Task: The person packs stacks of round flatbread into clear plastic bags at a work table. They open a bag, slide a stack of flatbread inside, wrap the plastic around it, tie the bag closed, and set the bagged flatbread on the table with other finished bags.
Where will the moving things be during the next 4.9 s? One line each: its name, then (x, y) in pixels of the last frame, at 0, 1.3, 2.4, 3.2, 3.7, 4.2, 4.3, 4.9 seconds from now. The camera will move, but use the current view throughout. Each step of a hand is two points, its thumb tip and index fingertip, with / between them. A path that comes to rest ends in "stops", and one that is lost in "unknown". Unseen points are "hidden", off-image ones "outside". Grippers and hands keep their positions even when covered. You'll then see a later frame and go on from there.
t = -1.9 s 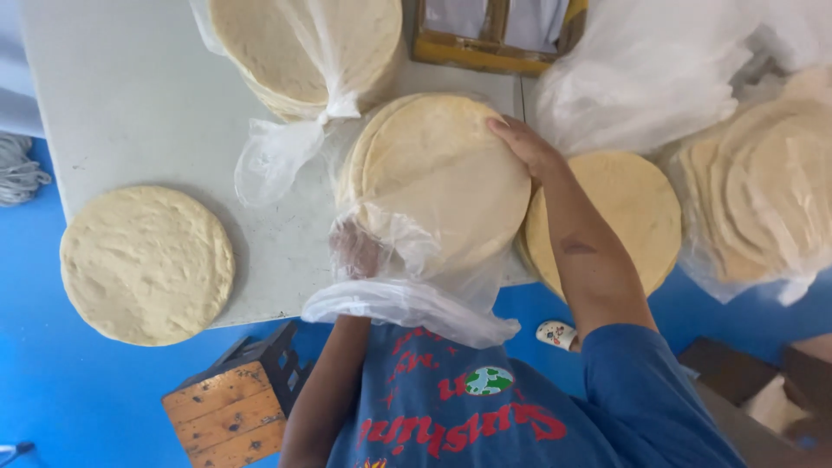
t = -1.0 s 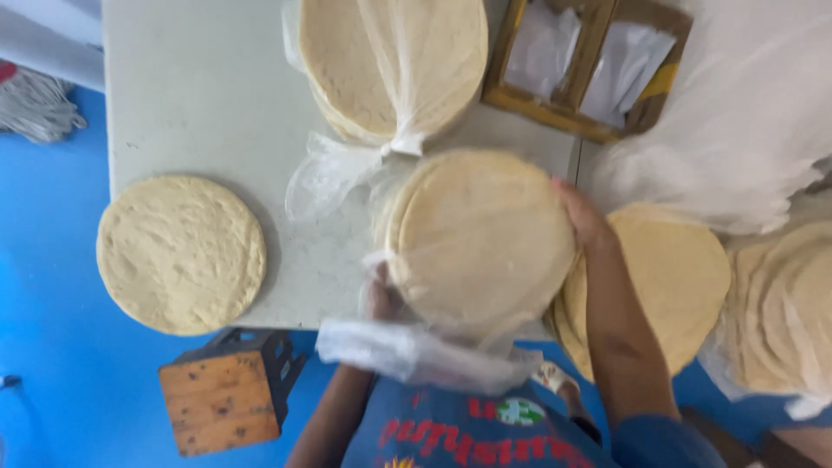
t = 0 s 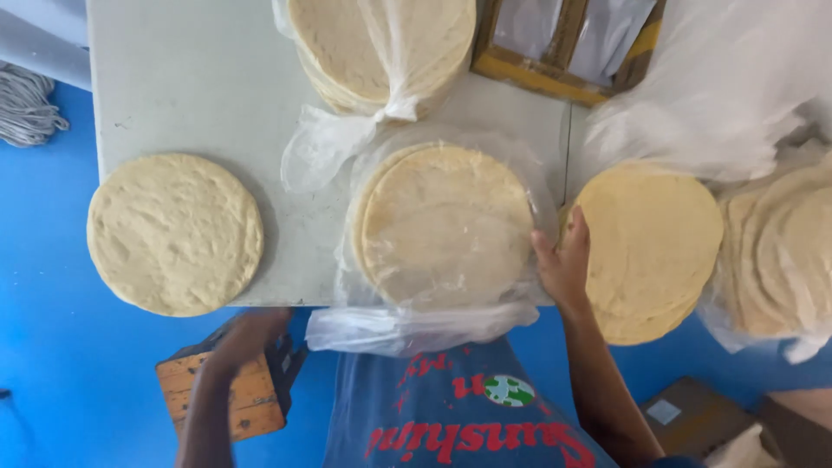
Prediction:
bagged stack of flatbread: (445, 226) (444, 214) (457, 179) (436, 204) (431, 209) (442, 230) (421, 228) (406, 237)
clear plastic bag: (435, 260) (436, 239) (446, 222) (379, 239) (387, 245) (389, 253) (360, 250) (317, 261)
left hand: (287, 313)/(287, 324) (383, 257)/(359, 210) (399, 250)/(400, 232) (228, 306)/(239, 286) (378, 159)/(348, 133) (407, 187)/(380, 150) (351, 261)/(390, 258) (372, 283)/(362, 268)
right hand: (536, 234)/(577, 209) (492, 326)/(493, 320) (485, 274)/(480, 276) (425, 311)/(418, 304) (499, 278)/(516, 261) (520, 281)/(510, 280) (529, 279)/(543, 268) (322, 207)/(333, 205)

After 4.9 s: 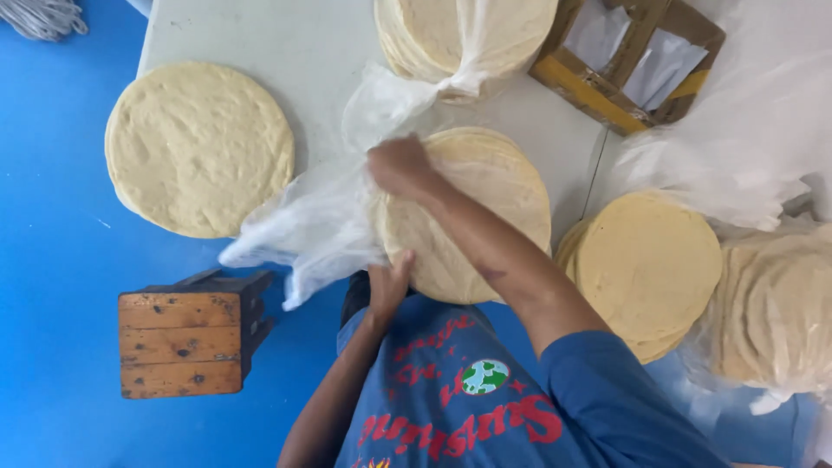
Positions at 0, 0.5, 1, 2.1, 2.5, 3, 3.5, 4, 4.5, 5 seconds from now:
bagged stack of flatbread: (465, 214) (455, 220) (473, 238) (466, 228) (452, 218) (454, 222) (452, 226) (455, 218) (462, 220) (464, 233)
clear plastic bag: (390, 214) (400, 178) (411, 182) (413, 164) (396, 170) (391, 191) (393, 220) (391, 182) (413, 162) (419, 193)
left hand: (410, 256)/(398, 240) (356, 165)/(362, 156) (427, 210)/(412, 186) (395, 127)/(400, 117) (350, 59)/(351, 57) (382, 190)/(385, 167) (410, 243)/(402, 229) (402, 171)/(399, 148) (253, 28)/outside (426, 235)/(388, 179)
right hand: (375, 170)/(383, 171) (454, 151)/(476, 142) (419, 163)/(426, 166) (391, 199)/(392, 176) (355, 200)/(361, 186) (355, 195)/(358, 181) (459, 175)/(496, 137) (381, 170)/(391, 142) (392, 161)/(384, 160) (358, 124)/(349, 116)

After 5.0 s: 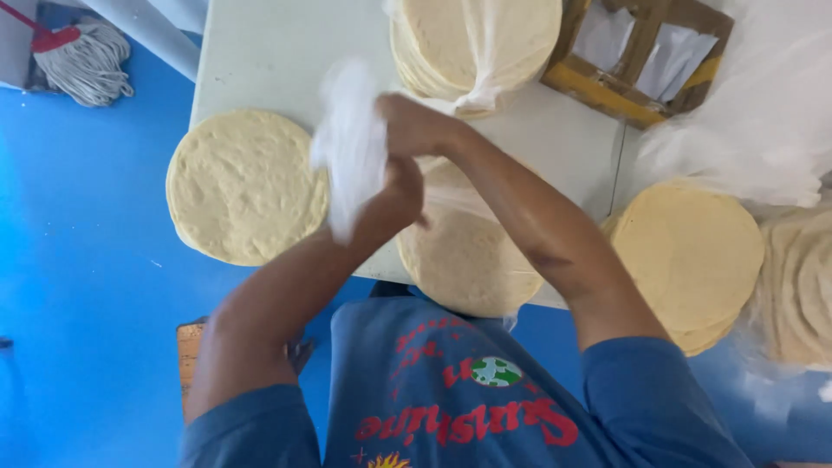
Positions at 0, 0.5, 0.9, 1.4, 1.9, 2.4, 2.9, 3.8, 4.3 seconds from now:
clear plastic bag: (422, 202) (448, 205) (447, 207) (445, 231) (445, 234) (445, 232) (447, 228) (445, 224) (434, 231)
left hand: (436, 245)/(396, 194) (403, 196)/(403, 194) (412, 194)/(406, 192) (405, 193)/(403, 201) (398, 201)/(399, 196) (394, 192)/(395, 186) (395, 191)/(395, 184) (368, 234)/(369, 225) (418, 199)/(413, 178)
right hand: (364, 145)/(355, 139) (416, 108)/(417, 114) (435, 141)/(424, 125) (379, 231)/(381, 225) (397, 207)/(404, 189) (392, 192)/(400, 181) (392, 182)/(403, 179) (389, 186)/(394, 184) (542, 271)/(514, 268)

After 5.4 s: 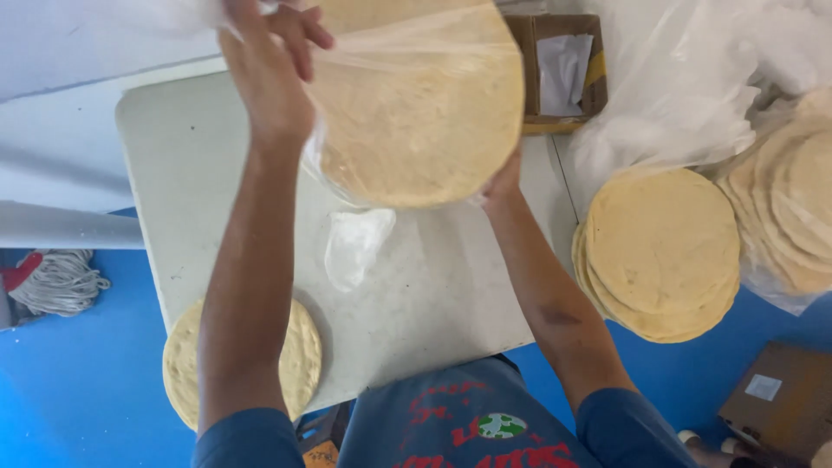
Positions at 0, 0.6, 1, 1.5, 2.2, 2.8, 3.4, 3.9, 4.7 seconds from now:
bagged stack of flatbread: (410, 97) (391, 93) (330, 78) stops
clear plastic bag: (383, 85) (374, 92) (315, 77) stops
loose stack of flatbread: (659, 251) (659, 251) (659, 251) (659, 251) (647, 266) (634, 307) (492, 322) (202, 347) (206, 364)
round flatbread: hidden hidden hidden hidden (738, 273) (718, 313) (520, 359) (63, 454) (154, 390)
left hand: (224, 6)/outside (347, 108)/(311, 68) (357, 132)/(306, 107) (568, 244)/(560, 231) (621, 207)/(607, 214) (568, 244)/(582, 271) (385, 329)/(422, 312) (94, 404)/(136, 366) (154, 407)/(125, 420)
right hand: (516, 119)/(479, 98) (438, 143)/(452, 107) (457, 234)/(476, 195) (713, 334)/(727, 337) (737, 307)/(709, 287) (727, 330)/(690, 308) (581, 293)/(550, 270) (259, 286)/(250, 267) (279, 322)/(283, 292)

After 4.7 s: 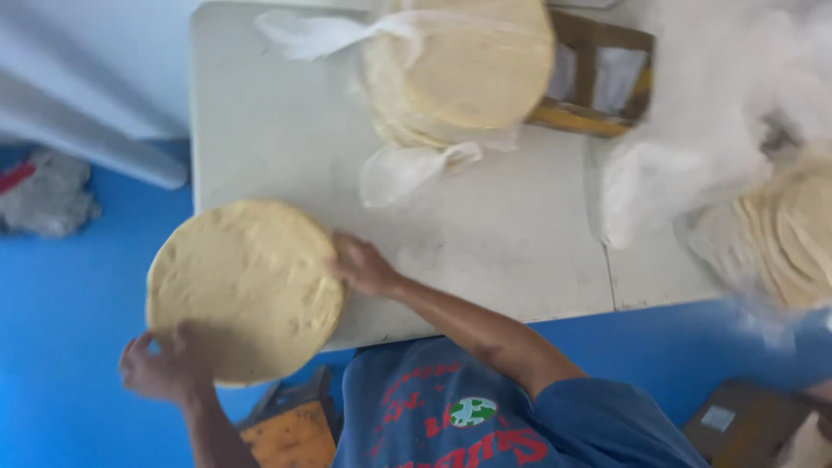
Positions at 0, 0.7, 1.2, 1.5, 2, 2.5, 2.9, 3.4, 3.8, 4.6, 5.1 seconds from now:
loose stack of flatbread: (247, 294) (299, 237) stops
round flatbread: (244, 291) (536, 147) (515, 143) (636, 138) (578, 161) (528, 197) (567, 190) (567, 190) (567, 190) hidden hidden
round flatbread: hidden hidden hidden (229, 274) (229, 274) (229, 274) (256, 251) (279, 253) (527, 201) (544, 191) (583, 185)
round flatbread: hidden hidden hidden hidden hidden hidden hidden hidden (261, 256) (261, 256) (252, 237)
white paper sheet: hidden hidden hidden (639, 24) (613, 33) (632, 23) (522, 181) (498, 212) (509, 191) hidden hidden
left hand: (185, 331)/(154, 339) (285, 227)/(279, 210) (327, 248)/(312, 239) (579, 276)/(553, 247) (471, 254)/(448, 234) (441, 254)/(417, 233) (238, 246)/(178, 263) (196, 280)/(177, 282) (523, 284)/(510, 246) (446, 245)/(423, 229) (262, 273)/(212, 285)
right hand: (328, 261)/(331, 233) (538, 190)/(539, 191) (654, 134)/(666, 128) (605, 37)/(611, 37) (614, 29)/(614, 35) (601, 70)/(614, 75) (484, 232)/(490, 219) (475, 221)/(488, 182) (503, 203)/(508, 179) (611, 96)/(630, 73) (531, 172)/(532, 163)

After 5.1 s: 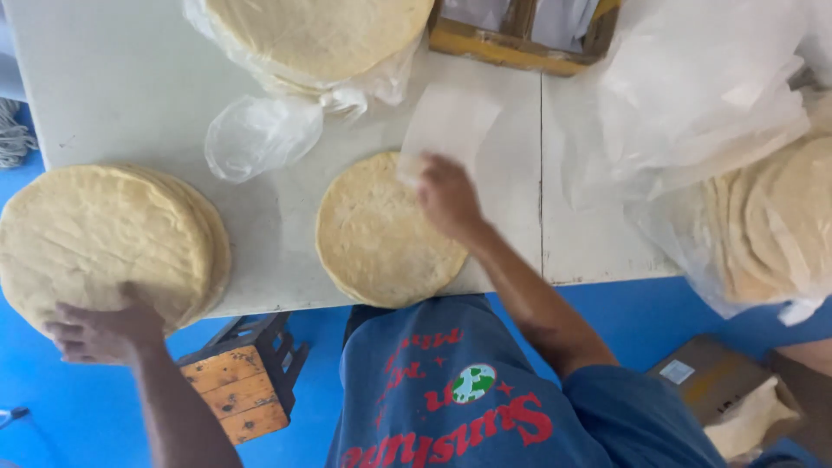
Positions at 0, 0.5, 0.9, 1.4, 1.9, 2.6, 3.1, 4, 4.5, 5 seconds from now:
round flatbread: (101, 254) (133, 253) (325, 263) (416, 225) (420, 228) (420, 228) (420, 228) hidden hidden hidden
round flatbread: hidden hidden (121, 268) (121, 268) (121, 268) (147, 250) (144, 247) (398, 209) (395, 219) (395, 219)
white paper sheet: (449, 130) (421, 234) hidden hidden hidden hidden hidden hidden hidden hidden
white paper sheet: hidden hidden hidden hidden outside (467, 152) (405, 212) hidden hidden hidden
white paper sheet: hidden hidden hidden hidden hidden (470, 149) (449, 188) (536, 159) (427, 183) (412, 197)
left hand: (123, 290)/(53, 307) (64, 294)/(41, 294) (371, 336)/(365, 295) (370, 216)/(338, 188) (310, 246)/(272, 227) (123, 293)/(72, 317) (89, 297)/(70, 300) (443, 275)/(453, 247) (324, 216)/(301, 196) (122, 261)/(44, 272)
right hand: (423, 189)/(425, 180) (393, 260)/(405, 211) (439, 268)/(425, 218) (473, 227)/(498, 207) (556, 15)/(565, 14) (431, 190)/(442, 195) (375, 257)/(385, 255) (566, 163)/(571, 168) (463, 165)/(461, 169) (451, 177)/(457, 167)

